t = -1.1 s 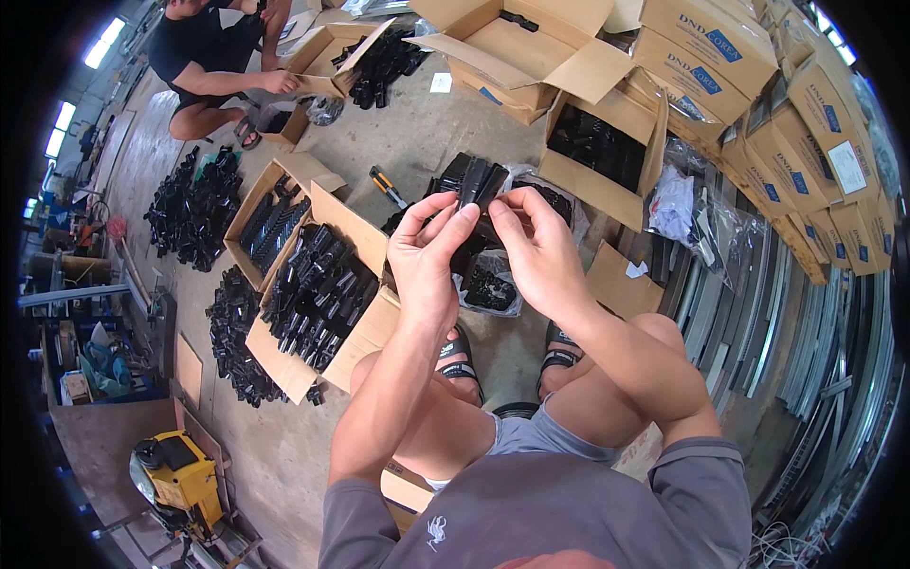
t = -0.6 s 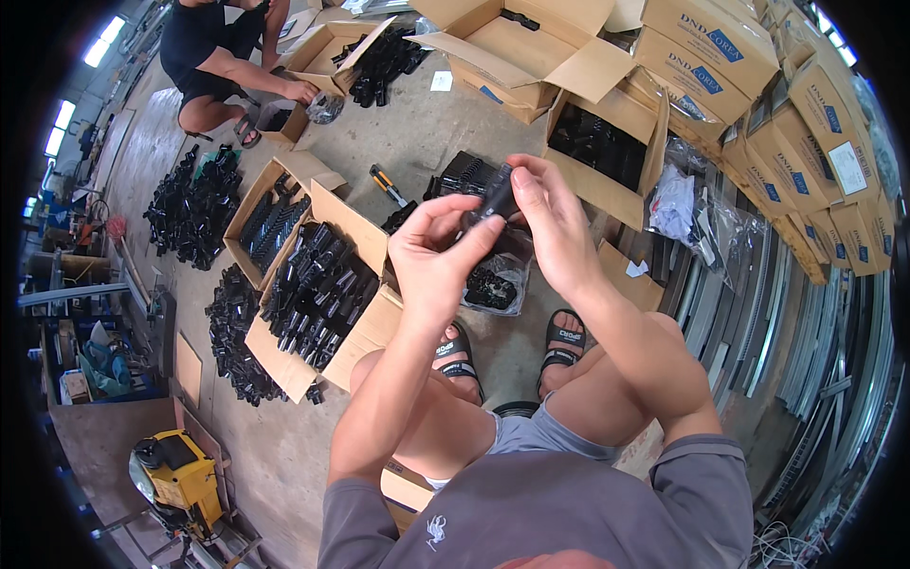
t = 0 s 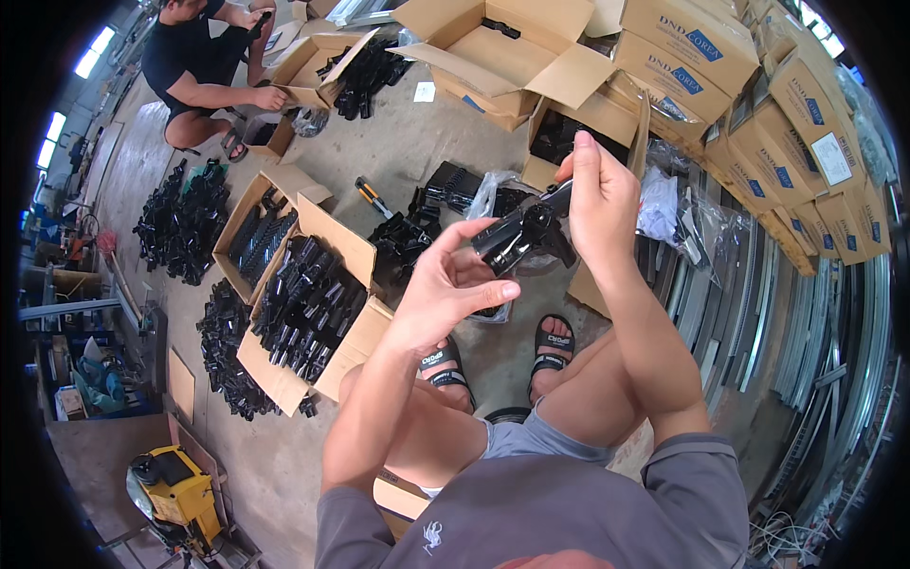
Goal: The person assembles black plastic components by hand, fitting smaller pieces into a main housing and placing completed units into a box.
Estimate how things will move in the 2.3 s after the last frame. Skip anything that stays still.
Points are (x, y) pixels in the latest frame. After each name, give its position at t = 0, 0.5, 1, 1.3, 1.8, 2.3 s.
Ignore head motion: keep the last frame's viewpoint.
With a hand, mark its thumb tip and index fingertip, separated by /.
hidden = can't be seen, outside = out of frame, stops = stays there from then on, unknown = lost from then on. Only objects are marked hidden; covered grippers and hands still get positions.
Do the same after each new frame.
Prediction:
black T-shaped joint assembly: (528, 229) (521, 220) (516, 217) (500, 225) (479, 233) (469, 233)
left hand: (517, 285)/(503, 231) (492, 251)/(485, 222) (489, 246)/(467, 204) (467, 237)/(451, 203) (452, 238)/(447, 202) (452, 231)/(440, 197)
right hand: (580, 139)/(569, 176) (597, 147)/(567, 182) (588, 155)/(561, 186) (545, 172)/(540, 192) (483, 251)/(485, 221) (469, 254)/(484, 216)

